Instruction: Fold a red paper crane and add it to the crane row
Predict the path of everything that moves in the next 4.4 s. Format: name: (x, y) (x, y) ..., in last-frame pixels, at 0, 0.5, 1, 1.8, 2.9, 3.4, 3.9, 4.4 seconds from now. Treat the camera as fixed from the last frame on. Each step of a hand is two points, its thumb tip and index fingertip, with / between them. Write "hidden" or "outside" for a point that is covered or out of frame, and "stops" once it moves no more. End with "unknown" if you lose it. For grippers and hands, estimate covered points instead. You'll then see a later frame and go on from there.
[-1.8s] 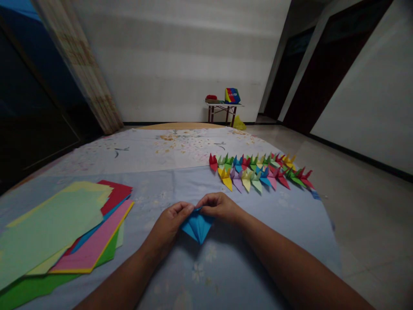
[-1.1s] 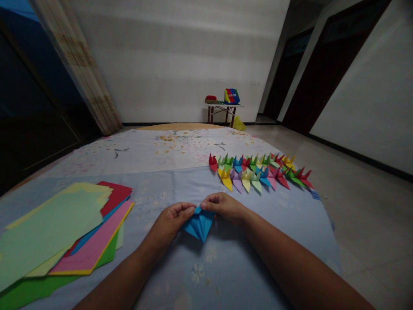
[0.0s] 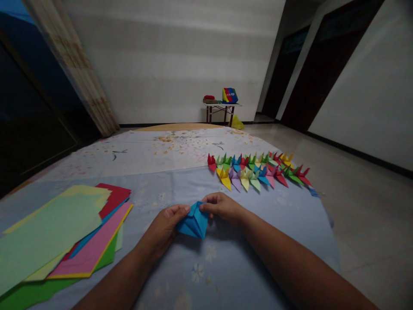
left hand: (194, 208)/(196, 215) (194, 209)/(196, 214) (193, 210)/(194, 214) (194, 210)/(194, 214) (181, 200)/(189, 208) (189, 204)/(193, 215) (189, 203)/(193, 213) (187, 200)/(190, 208)
right hand: (199, 209)/(202, 214) (198, 206)/(203, 212) (196, 206)/(198, 211) (201, 195)/(198, 210) (201, 199)/(202, 203) (199, 201)/(200, 205) (198, 200)/(199, 204) (201, 199)/(202, 202)

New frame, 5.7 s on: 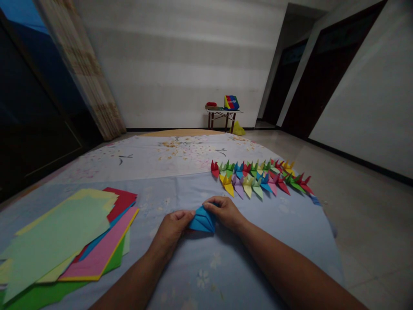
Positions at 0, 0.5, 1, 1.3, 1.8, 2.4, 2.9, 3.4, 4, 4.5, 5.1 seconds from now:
folded blue origami paper: (203, 220) (200, 222) (201, 224) (201, 221) (198, 220) (201, 215) (200, 209) (197, 213) (197, 226) (202, 232) (205, 231)
left hand: (198, 212)/(199, 218) (194, 210)/(195, 219) (196, 212)/(196, 218) (197, 210)/(197, 216) (195, 208)/(197, 216) (196, 211)/(188, 197) (204, 217)/(201, 206) (196, 208)/(192, 200) (196, 211)/(193, 202) (199, 226)/(203, 224) (204, 239)/(207, 239)
right hand: (204, 206)/(203, 208) (203, 207)/(203, 209) (203, 208)/(204, 212) (202, 207)/(204, 210) (204, 209)/(200, 202) (207, 203)/(208, 205) (207, 206)/(201, 203) (206, 207)/(201, 204) (206, 218)/(199, 212) (212, 225)/(204, 219) (217, 232)/(210, 227)

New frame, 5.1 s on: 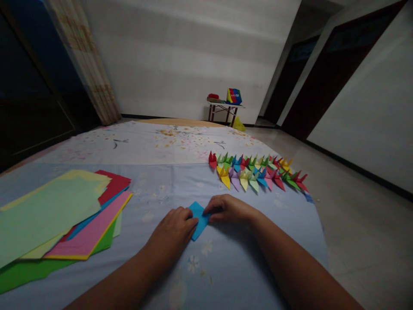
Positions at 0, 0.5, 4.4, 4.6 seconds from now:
left hand: (197, 227)/(199, 227) (186, 237)/(193, 239) unknown
right hand: (210, 222)/(203, 216) (201, 217)/(200, 213) (200, 213)/(202, 211) (200, 214)/(202, 210)

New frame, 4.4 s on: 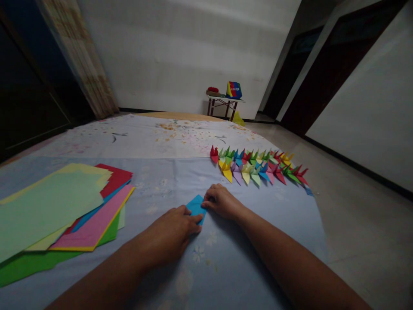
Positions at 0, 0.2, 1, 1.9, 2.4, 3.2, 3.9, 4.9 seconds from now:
right hand: (202, 206)/(205, 204) (202, 207)/(205, 203) (205, 204)/(207, 201) (205, 205)/(207, 201) (205, 206)/(207, 201) (200, 207)/(201, 202) (199, 230)/(198, 210) (195, 221)/(197, 212)

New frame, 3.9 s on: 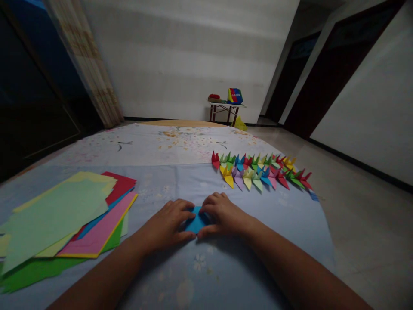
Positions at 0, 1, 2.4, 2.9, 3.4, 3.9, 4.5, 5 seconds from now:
folded blue origami paper: (197, 220) (195, 210) (198, 211) (200, 217) stops
left hand: (194, 237)/(197, 222) (185, 215)/(193, 214) (193, 209)/(193, 211) (196, 211)/(197, 211) (195, 212)/(194, 212) (187, 229)/(199, 217) (193, 227)/(202, 216) (188, 233)/(201, 218)
right hand: (200, 237)/(199, 217) (197, 228)/(199, 219) (204, 215)/(196, 205) (205, 216)/(200, 207) (204, 215)/(199, 207) (204, 215)/(199, 207) (207, 214)/(202, 208) (207, 213)/(202, 208)

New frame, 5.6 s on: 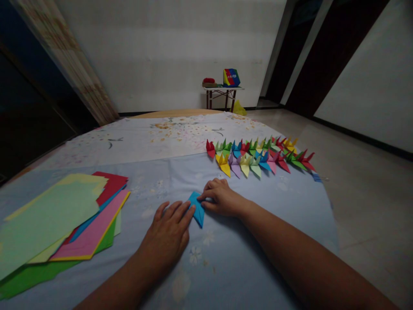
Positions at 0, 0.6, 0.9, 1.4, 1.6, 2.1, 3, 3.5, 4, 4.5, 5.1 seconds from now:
left hand: (185, 227)/(197, 210) (174, 241)/(197, 221) (175, 240)/(200, 223) (176, 241)/(201, 223) (177, 243)/(202, 224) (177, 243)/(203, 224) (175, 245)/(202, 227) (176, 250)/(204, 233) (179, 250)/(201, 220) (182, 252)/(202, 223) (186, 248)/(201, 224)

